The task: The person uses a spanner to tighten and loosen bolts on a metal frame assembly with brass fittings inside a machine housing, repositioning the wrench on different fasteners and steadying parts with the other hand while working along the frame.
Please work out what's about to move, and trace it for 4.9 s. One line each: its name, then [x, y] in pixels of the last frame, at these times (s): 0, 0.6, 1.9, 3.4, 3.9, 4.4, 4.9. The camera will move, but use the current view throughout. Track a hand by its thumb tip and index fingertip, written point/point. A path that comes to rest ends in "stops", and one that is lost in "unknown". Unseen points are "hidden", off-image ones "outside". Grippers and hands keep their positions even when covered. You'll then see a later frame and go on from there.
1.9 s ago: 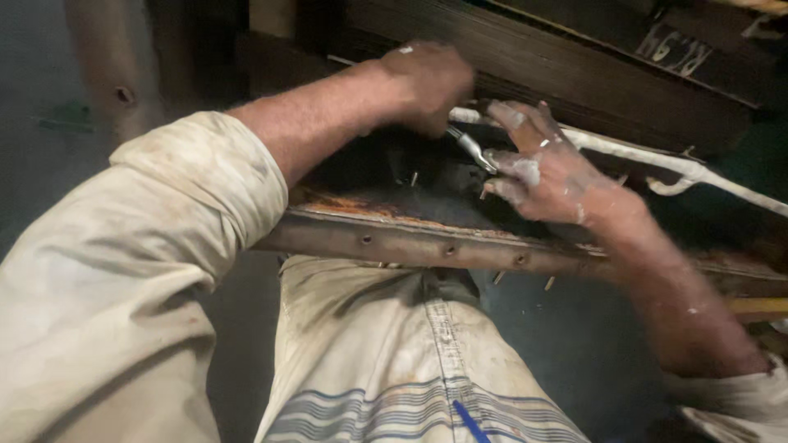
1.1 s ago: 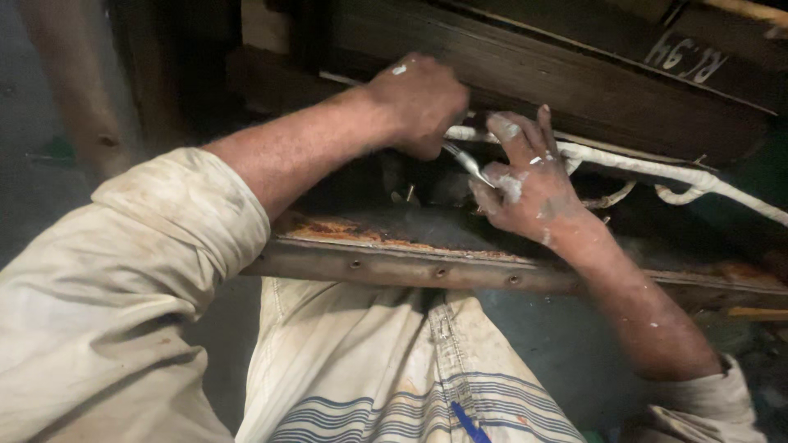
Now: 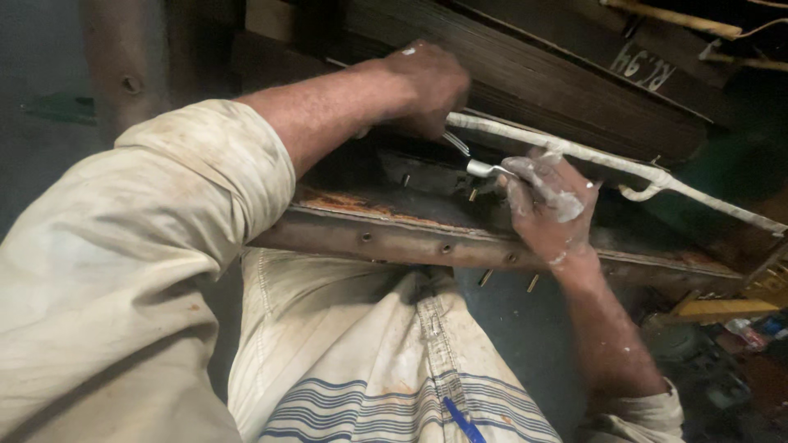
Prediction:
silver cable lug on a wire lead: [481, 169] [478, 159] [462, 158] [460, 150] [447, 166] [441, 177] [447, 168]
left hand: [432, 127]/[434, 114] [433, 127]/[437, 116] [414, 130]/[423, 113] [417, 126]/[429, 113] [413, 131]/[421, 121] [402, 139]/[408, 130] [403, 137]/[410, 133]
right hand: [509, 175]/[508, 163] [501, 163]/[508, 160] [477, 166]/[488, 173] [485, 193]/[473, 158] [472, 203]/[482, 186] [467, 214]/[483, 192] [468, 202]/[468, 178]

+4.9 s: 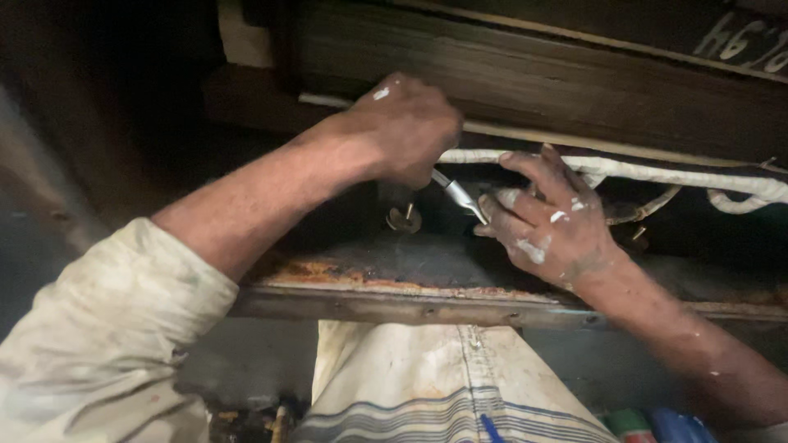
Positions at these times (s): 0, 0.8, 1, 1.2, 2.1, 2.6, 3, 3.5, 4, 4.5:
silver cable lug on a wire lead: [462, 197] [462, 194] [463, 195] [460, 196] [450, 204] [460, 200] [481, 187] [503, 175] [496, 172] [491, 161]
left hand: [409, 166]/[418, 156] [458, 169]/[441, 157] [499, 145]/[444, 145] [494, 147]/[447, 137] [428, 97]/[415, 67] [427, 80]/[427, 57] [455, 106]/[462, 91] [464, 195]/[467, 179] [467, 147]/[471, 132] [461, 126]/[467, 115]
right hand: [488, 233]/[487, 208] [488, 231]/[491, 204] [487, 234]/[492, 208] [490, 236]/[494, 215] [494, 228]/[490, 222] [508, 223]/[502, 219] [509, 216]/[524, 209] [526, 188]/[540, 190] [509, 192]/[517, 169] [520, 180]/[519, 170]

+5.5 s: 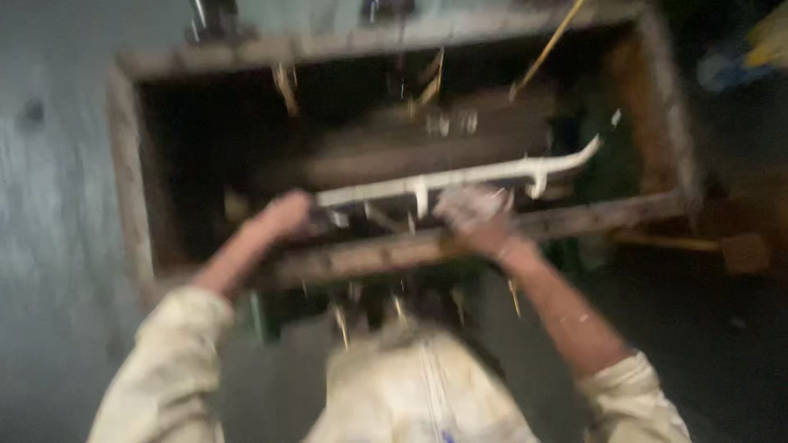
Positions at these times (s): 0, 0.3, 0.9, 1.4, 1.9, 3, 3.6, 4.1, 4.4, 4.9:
paper-wrapped stranded wire lead: [384, 219] [384, 219] [403, 244] [401, 220] [390, 226] [380, 220] [407, 215] [406, 220] [399, 220] [388, 223]
left hand: [323, 230]/[316, 220] [301, 230]/[321, 211] [377, 245]/[378, 241] [388, 208]/[386, 203] [388, 199]/[374, 198] [378, 207]/[376, 203] [394, 217]/[397, 212] [390, 231]/[403, 232] [386, 227]/[397, 219] [381, 226]/[379, 220]
right hand: [447, 218]/[442, 212] [494, 198]/[498, 191] [508, 219]/[512, 217] [500, 235]/[504, 224] [427, 243]/[423, 240] [385, 225]/[387, 218] [540, 219]/[541, 203] [563, 241]/[564, 236] [562, 257]/[565, 245] [548, 239]/[555, 226]

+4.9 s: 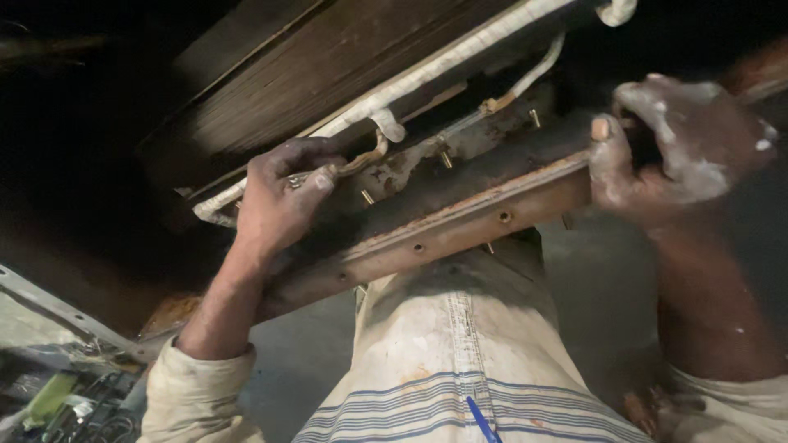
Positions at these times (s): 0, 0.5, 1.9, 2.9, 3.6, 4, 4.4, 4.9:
silver cable lug: hidden hidden [381, 241] [702, 78] [665, 33] hidden hidden hidden
paper-wrapped stranded wire lead: [495, 105] [495, 105] [495, 105] [495, 105] [491, 114] [544, 68] [515, 84] [530, 82]
long white tape-wrapped conductor: [412, 79] [412, 79] [412, 79] [412, 79] [412, 79] [412, 79] [412, 79] [445, 56]
left hand: [331, 175]/[330, 153] [344, 345]/[330, 322] [343, 244]/[328, 224] [331, 282]/[305, 275] [453, 135]/[440, 143] [526, 75]/[500, 95] [494, 80]/[483, 72] [487, 70]/[465, 97]
right hand: [609, 129]/[626, 102] [609, 149]/[636, 122] [393, 240]/[386, 217] [662, 86]/[666, 54] [659, 44]/[637, 23] [676, 64]/[647, 16] [560, 78]/[521, 42] [527, 23]/[506, 3]

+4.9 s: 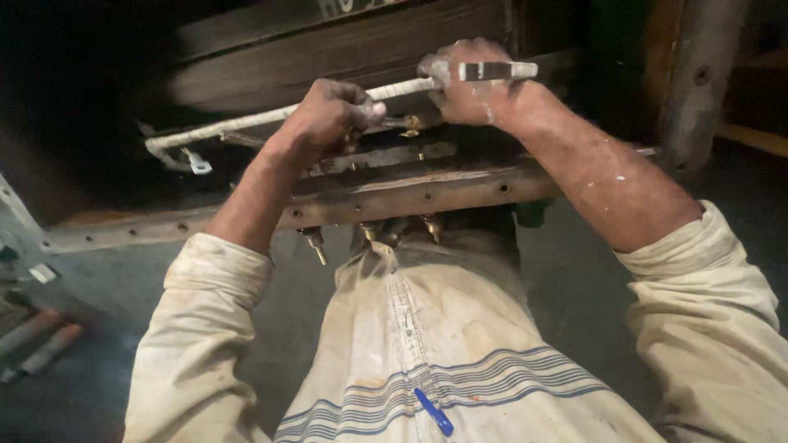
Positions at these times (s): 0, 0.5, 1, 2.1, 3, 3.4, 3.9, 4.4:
long white tape-wrapped conductor: [372, 94] [370, 93] [305, 107] stops
left hand: [387, 108]/[374, 122] [360, 116]/[367, 94] [374, 114]/[375, 100] [379, 140]/[373, 126] [380, 115]/[370, 107] [389, 125]/[378, 121] [390, 125]/[388, 111] [381, 132]/[385, 119]
right hand: [438, 95]/[428, 78] [421, 101]/[410, 71] [454, 121]/[463, 109] [454, 116]/[468, 105] [439, 132]/[447, 119] [451, 119]/[461, 107] [453, 117]/[472, 105] [450, 124]/[470, 108]

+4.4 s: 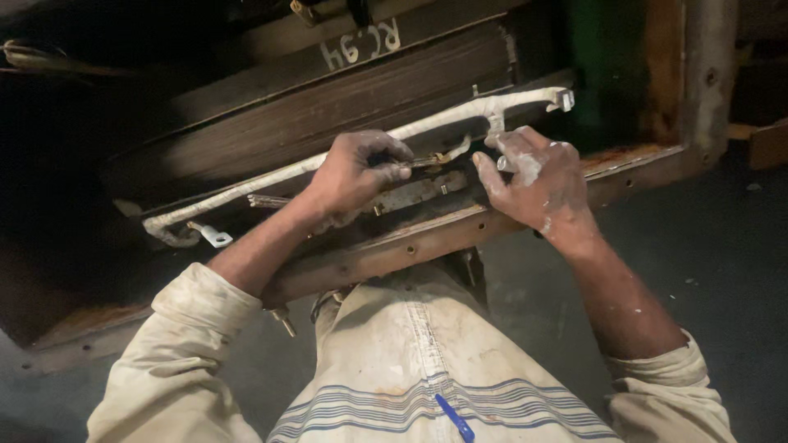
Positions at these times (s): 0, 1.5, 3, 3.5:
silver cable lug: [504, 162] [517, 153] [486, 122] [482, 103]
paper-wrapped stranded wire lead: [436, 159] [431, 158] [484, 125] [483, 131]
left hand: [408, 174]/[408, 162] [416, 179]/[405, 161] [476, 133]/[482, 114] [483, 118]/[489, 112]
right hand: [479, 157]/[494, 139] [508, 157]/[512, 144] [495, 116]/[487, 104] [480, 102]/[473, 96]

